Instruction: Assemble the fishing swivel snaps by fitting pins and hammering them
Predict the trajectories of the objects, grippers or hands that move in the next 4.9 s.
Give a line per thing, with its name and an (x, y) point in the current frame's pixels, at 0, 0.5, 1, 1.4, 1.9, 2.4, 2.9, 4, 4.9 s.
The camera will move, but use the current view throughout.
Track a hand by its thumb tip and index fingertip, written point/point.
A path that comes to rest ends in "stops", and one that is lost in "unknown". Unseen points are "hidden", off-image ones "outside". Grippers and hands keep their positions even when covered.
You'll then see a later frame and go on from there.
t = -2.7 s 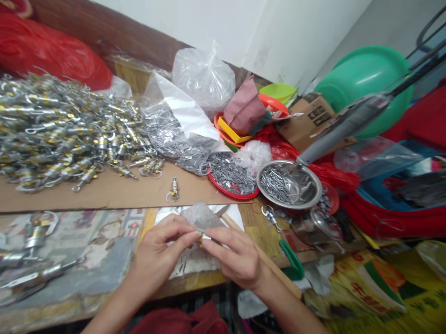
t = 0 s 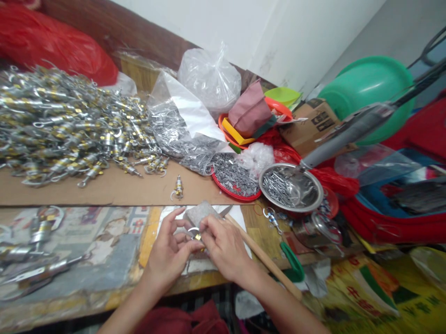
silver and gold swivel snap: (198, 238) (205, 245) (205, 245) (205, 245) (206, 240) (209, 236) (204, 234) (208, 238) (206, 243)
left hand: (199, 241)/(184, 211) (201, 238)/(185, 210) (201, 238)/(183, 209) (204, 239)/(191, 214) (202, 238)/(203, 235) (200, 234)/(204, 235) (200, 237)/(202, 223) (201, 235)/(204, 241) (211, 245)/(197, 219)
right hand: (205, 232)/(201, 234) (241, 231)/(242, 219) (263, 261)/(247, 237) (254, 255)/(243, 234) (240, 187)/(235, 185) (241, 184)/(235, 184) (211, 229)/(206, 229) (221, 249)/(206, 248) (242, 190)/(238, 182)

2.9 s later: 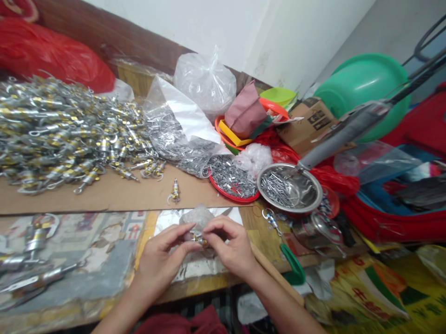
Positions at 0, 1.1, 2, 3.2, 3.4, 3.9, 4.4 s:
silver and gold swivel snap: (199, 238) (203, 242) (201, 247) (198, 245) (195, 243) (196, 243) (199, 245)
small wooden-handled hammer: (262, 259) (262, 259) (262, 259) (262, 259) (262, 259) (262, 259) (253, 250)
left hand: (196, 241)/(197, 227) (196, 240)/(199, 245) (206, 249)/(193, 223) (201, 247)/(186, 230) stops
right hand: (206, 233)/(201, 233) (216, 253)/(200, 253) (239, 191)/(236, 183) (210, 241)/(201, 233) (203, 238)/(197, 231) (203, 237)/(197, 241) (238, 238)/(240, 223)

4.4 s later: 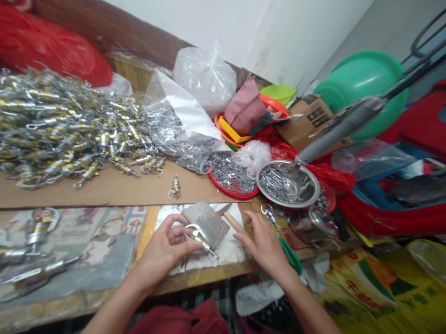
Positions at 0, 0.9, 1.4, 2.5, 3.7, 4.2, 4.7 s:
silver and gold swivel snap: (175, 186) (175, 186) (175, 186) (207, 224) (205, 236) (201, 235) (201, 239)
small wooden-handled hammer: (252, 242) (253, 258) (250, 237) hidden (265, 248) stops
right hand: (237, 232)/(239, 218) (250, 260)/(239, 238) (244, 225)/(239, 219) (216, 213)/(212, 214) (216, 238)/(204, 232) (213, 200)/(208, 201) (213, 197)/(208, 197)

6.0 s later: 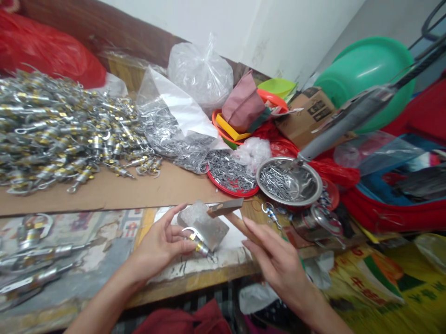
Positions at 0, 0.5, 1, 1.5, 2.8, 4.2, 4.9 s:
small wooden-handled hammer: (254, 238) (256, 255) (265, 255) stops
left hand: (200, 242)/(186, 206) (201, 242)/(186, 206) (196, 237)/(196, 237) (196, 237)/(201, 232) (199, 246)/(204, 243) (201, 253)/(191, 222) (194, 231)/(186, 212)
right hand: (249, 244)/(241, 223) (248, 251)/(241, 229) (233, 188)/(224, 184) (230, 183)/(226, 183) (207, 237)/(204, 243) (204, 255)/(200, 250) (219, 243)/(211, 219)

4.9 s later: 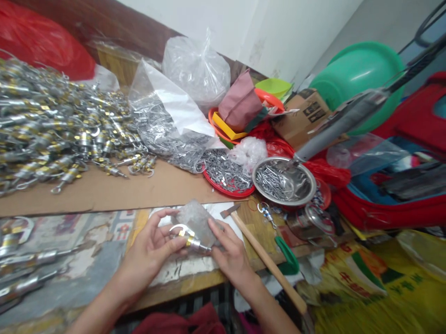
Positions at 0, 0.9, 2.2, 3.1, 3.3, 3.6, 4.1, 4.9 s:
silver and gold swivel snap: (190, 238) (194, 245) (193, 243) (193, 245) (192, 247) (194, 246) (197, 248) (198, 242)
small wooden-handled hammer: (263, 253) (263, 253) (263, 253) (259, 248) (254, 259) (253, 267) (266, 255) (266, 255)
left hand: (191, 234)/(182, 214) (197, 241)/(180, 226) (193, 244)/(194, 221) (193, 242)/(188, 229) (194, 241)/(181, 223) (194, 242)/(179, 222) (189, 242)/(191, 243) (195, 243)/(195, 226)
right hand: (216, 245)/(208, 220) (232, 184)/(226, 183) (204, 241)/(197, 242) (243, 237)/(241, 224) (237, 251)/(229, 225) (229, 257)/(212, 233) (238, 204)/(233, 201) (203, 233)/(216, 219)

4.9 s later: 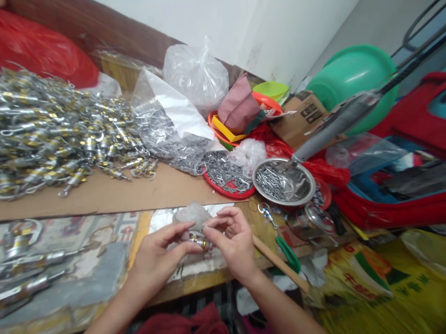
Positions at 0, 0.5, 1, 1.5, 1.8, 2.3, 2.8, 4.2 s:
left hand: (196, 243)/(195, 226) (196, 247)/(200, 246) (193, 244)/(194, 251) (197, 242)/(197, 235) (196, 242)/(186, 215) stops
right hand: (204, 233)/(215, 219) (199, 244)/(213, 228) (215, 261)/(199, 257) (211, 250)/(198, 245) (224, 199)/(216, 193) (228, 184)/(221, 171) (206, 229)/(197, 234) (226, 221)/(223, 211)

